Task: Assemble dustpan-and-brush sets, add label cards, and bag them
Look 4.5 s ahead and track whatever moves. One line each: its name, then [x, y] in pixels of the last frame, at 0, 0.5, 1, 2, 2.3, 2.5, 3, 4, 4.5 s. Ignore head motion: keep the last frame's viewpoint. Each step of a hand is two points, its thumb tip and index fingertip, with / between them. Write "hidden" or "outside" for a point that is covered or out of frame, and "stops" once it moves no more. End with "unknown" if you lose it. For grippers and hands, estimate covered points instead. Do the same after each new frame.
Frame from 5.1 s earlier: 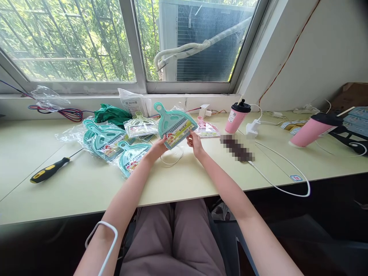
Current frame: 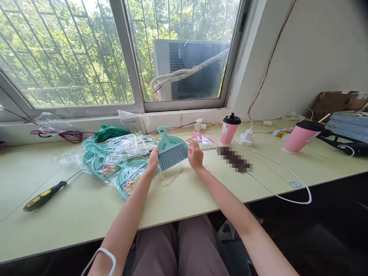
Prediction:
teal dustpan: [171, 150] [178, 154] [177, 156] [151, 146] [154, 156] [156, 157] [158, 158] [178, 153] [178, 151]
teal hand brush: [171, 151] [178, 155] [176, 157] [193, 151] [192, 156] [190, 160] [191, 159] [179, 154] [178, 152]
left hand: [159, 145]/[163, 148] [169, 149]/[173, 155] [167, 149]/[169, 156] [136, 149]/[142, 153] [142, 148]/[142, 153] [146, 151]/[145, 152] [146, 158]/[145, 158] [170, 148]/[174, 149] [173, 150]/[171, 146]
right hand: [190, 148]/[186, 142] [183, 149]/[183, 151] [179, 150]/[178, 150] [198, 140]/[192, 146] [195, 146]/[192, 148] [193, 151]/[190, 150] [198, 152]/[197, 152] [193, 143]/[190, 144] [188, 142]/[187, 142]

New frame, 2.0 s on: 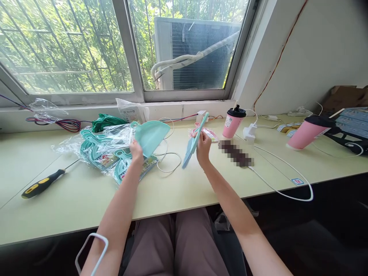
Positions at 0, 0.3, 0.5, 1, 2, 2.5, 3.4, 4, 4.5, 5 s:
teal dustpan: [151, 136] [154, 147] [156, 148] [157, 149] [178, 145] [178, 142] [179, 146] [187, 148] [186, 148] [157, 136]
teal hand brush: [193, 143] [192, 148] [190, 152] [191, 151] [179, 145] [178, 144] [179, 147] [187, 149] [186, 148] [158, 137]
left hand: [135, 139]/[140, 143] [141, 139]/[141, 143] [145, 142]/[144, 143] [145, 148]/[144, 148] [169, 139]/[173, 141] [172, 142]/[171, 137] [174, 143]/[175, 142] [182, 147]/[182, 144] [182, 148]/[182, 144] [152, 136]/[149, 136]
right hand: [199, 131]/[192, 137] [196, 138]/[192, 140] [194, 143]/[190, 142] [198, 144]/[198, 144] [194, 134]/[191, 136] [189, 133]/[188, 134] [188, 135]/[191, 145] [189, 132]/[187, 135] [189, 132]/[188, 136] [200, 157]/[200, 149]

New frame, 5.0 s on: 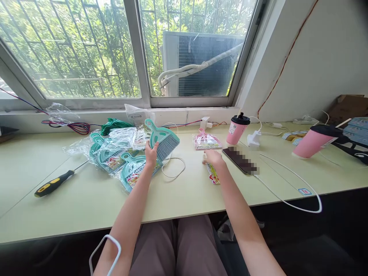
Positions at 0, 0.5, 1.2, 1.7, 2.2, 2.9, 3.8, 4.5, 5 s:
teal dustpan: [163, 141] [169, 143] [177, 147] [179, 147] [183, 148] [179, 146] stops
teal hand brush: [163, 142] [169, 144] [177, 147] [179, 147] [183, 148] [180, 146] stops
colorful label card: [212, 171] [218, 175] [183, 156] [183, 154] [190, 152] [184, 152] [184, 153] [182, 153] [180, 153]
left hand: [157, 141]/[155, 141] [161, 141]/[161, 143] [169, 144]/[170, 147] [168, 143]/[171, 146] [175, 145]/[177, 143] [178, 152]/[172, 143] stops
right hand: [204, 163]/[203, 155] [213, 168]/[212, 159] [186, 149]/[189, 150] [188, 144]/[192, 148] [190, 142]/[195, 146] [196, 141]/[198, 140] [186, 146]/[189, 147] stops

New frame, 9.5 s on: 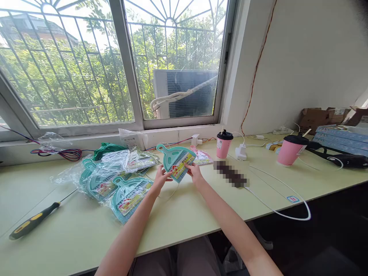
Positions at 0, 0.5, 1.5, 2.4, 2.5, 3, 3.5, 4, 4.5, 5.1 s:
clear plastic bag: [120, 161] [120, 161] [120, 161] [120, 161] [120, 161] [120, 161] [120, 161] [120, 161] [120, 161] [126, 164]
left hand: [173, 171]/[168, 166] [173, 171]/[167, 167] [176, 173]/[168, 167] [176, 174]/[169, 167] [176, 174]/[169, 167] [176, 174]/[169, 167] [176, 174]/[169, 167] [176, 174]/[170, 167] [158, 165]/[156, 161] [134, 171]/[138, 167]

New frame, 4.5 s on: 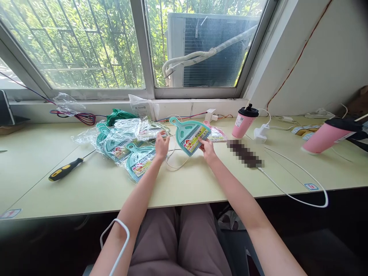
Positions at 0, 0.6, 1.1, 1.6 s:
teal dustpan: [191, 136] [189, 136] [184, 140] [181, 141]
teal hand brush: [191, 136] [190, 137] [185, 140] [182, 142]
colorful label card: [196, 140] [195, 140] [191, 143] [188, 144]
clear plastic bag: [131, 129] [137, 132] [158, 121] [161, 118]
left hand: [168, 136]/[166, 131] [144, 139]/[148, 136] [154, 137]/[159, 126] [160, 139]/[167, 126]
right hand: [198, 138]/[199, 137] [196, 138]/[198, 137] [192, 140]/[194, 139] [189, 141]/[190, 140]

